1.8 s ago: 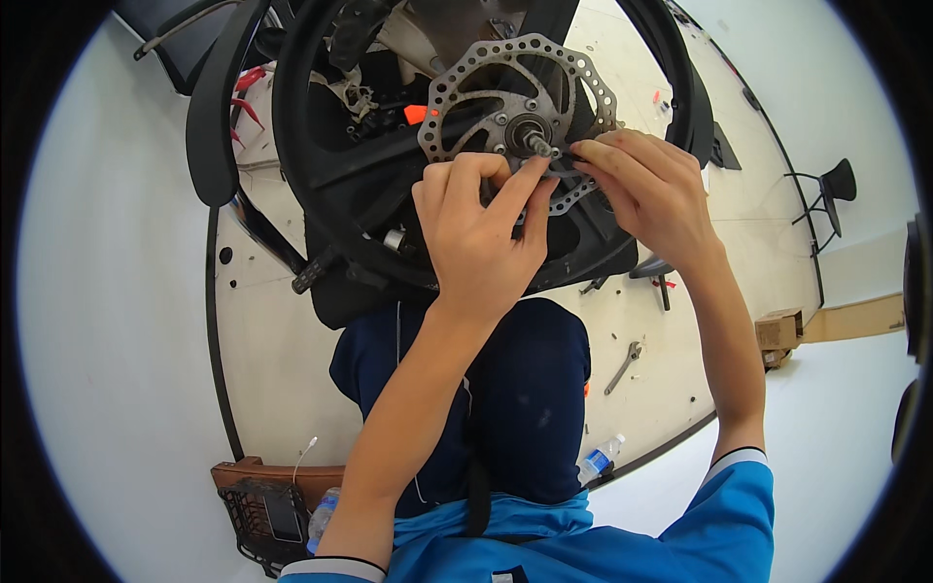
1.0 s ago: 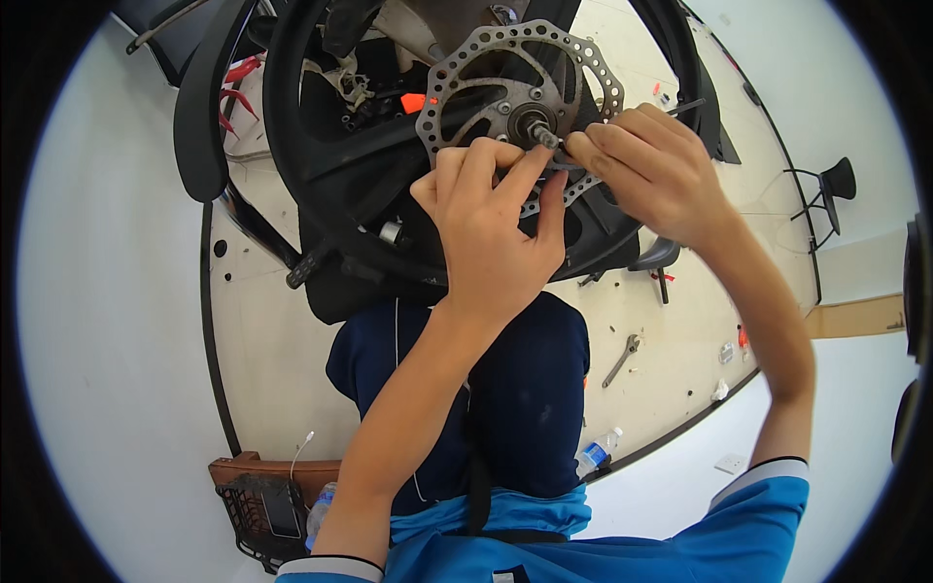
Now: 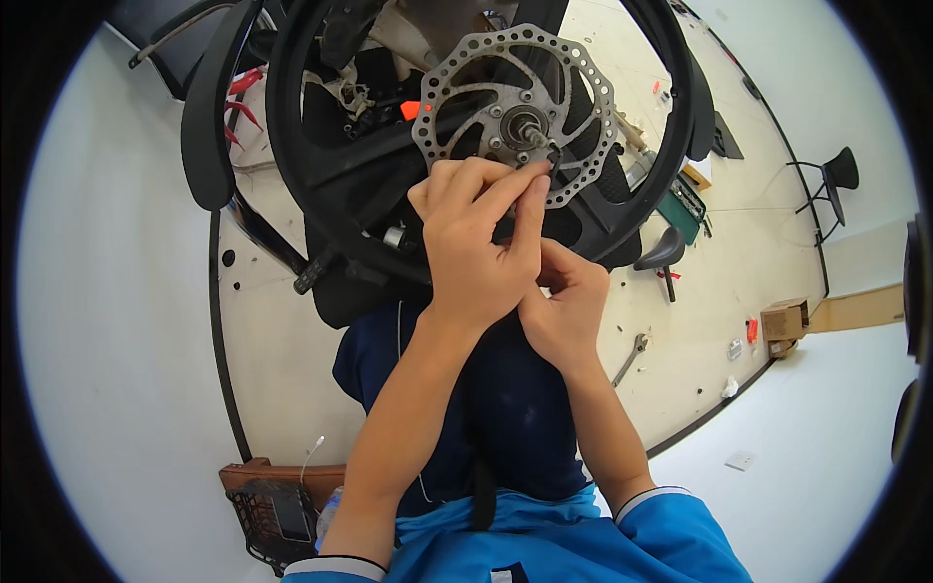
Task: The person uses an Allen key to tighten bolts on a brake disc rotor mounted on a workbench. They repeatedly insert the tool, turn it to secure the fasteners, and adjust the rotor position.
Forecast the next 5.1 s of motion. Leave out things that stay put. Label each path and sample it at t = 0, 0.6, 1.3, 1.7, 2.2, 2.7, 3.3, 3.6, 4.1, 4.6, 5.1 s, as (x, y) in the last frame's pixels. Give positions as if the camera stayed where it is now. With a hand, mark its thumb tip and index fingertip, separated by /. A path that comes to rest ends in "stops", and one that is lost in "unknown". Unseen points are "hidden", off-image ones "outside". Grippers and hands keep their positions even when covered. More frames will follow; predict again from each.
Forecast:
black Allen key: (551, 163) (545, 196) (554, 155) (637, 204) hidden hidden (592, 228) (592, 216) (590, 200) (631, 243) (600, 168)
left hand: (541, 189)/(544, 168) (544, 210)/(546, 194) (529, 185)/(528, 155) (640, 248)/(675, 226) (587, 301)/(630, 273) (603, 253)/(649, 266) (536, 217)/(559, 176) (537, 212)/(529, 174) (552, 204)/(552, 171) (579, 280)/(592, 251) (535, 252)/(542, 240)
right hand: (516, 261)/(509, 243) (507, 257)/(495, 253) (569, 159)/(581, 145) (551, 157)/(577, 153) (563, 195)/(567, 162) (597, 289)/(594, 232) (576, 329)/(602, 269) (556, 337)/(604, 263) (644, 201)/(626, 260) (687, 199)/(672, 234) (611, 186)/(606, 189)

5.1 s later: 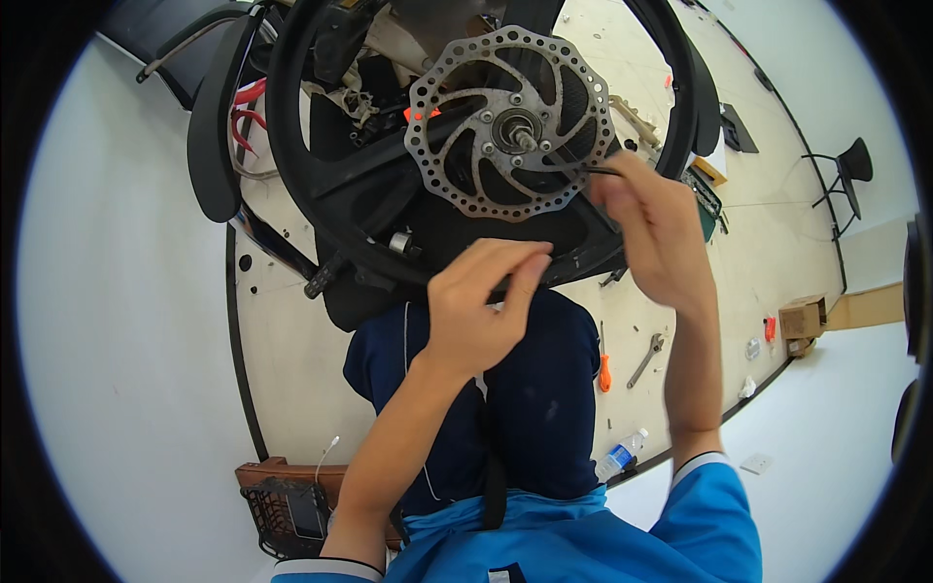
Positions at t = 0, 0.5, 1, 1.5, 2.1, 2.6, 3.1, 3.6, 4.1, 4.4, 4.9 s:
black Allen key: (595, 169) (566, 148) (615, 99) (586, 144) (551, 201) (519, 207) (610, 178) (597, 177) (602, 150) (558, 194) (553, 204)
left hand: (534, 256)/(541, 244) (520, 254)/(527, 246) (523, 258)/(531, 249) (446, 149)/(408, 140) (504, 50)/(474, 43) (477, 150)/(465, 135) (559, 239)/(563, 221) (537, 164)/(535, 146) (532, 161)/(542, 141) (528, 162)/(541, 140) (521, 189)/(529, 169)
right hand: (607, 187)/(603, 190) (590, 160)/(577, 150) (588, 139)/(576, 136) (585, 149)/(598, 135) (526, 253)/(526, 242) (468, 264)/(453, 261) (628, 229)/(613, 232) (639, 203)/(630, 211) (654, 160)/(648, 162) (561, 251)/(546, 257) (549, 261)/(533, 277)

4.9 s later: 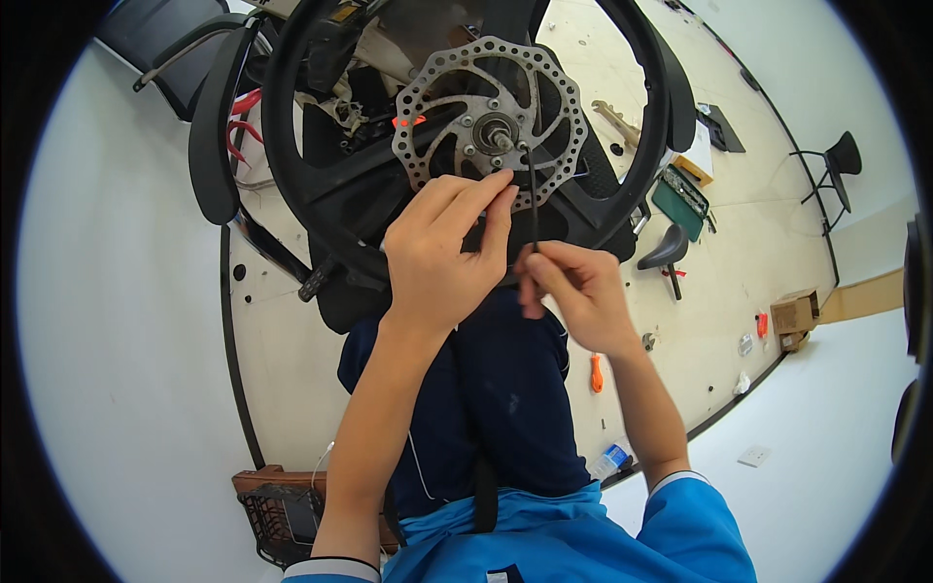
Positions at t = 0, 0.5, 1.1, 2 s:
black Allen key: (534, 204) (522, 190) (515, 192) (576, 193)
left hand: (501, 190)/(508, 170) (508, 168)/(516, 145) (519, 201)/(514, 178) (555, 173)/(560, 176)
right hand: (531, 258)/(517, 274) (508, 251)/(488, 263) (506, 263)/(492, 266) (607, 216)/(601, 227)

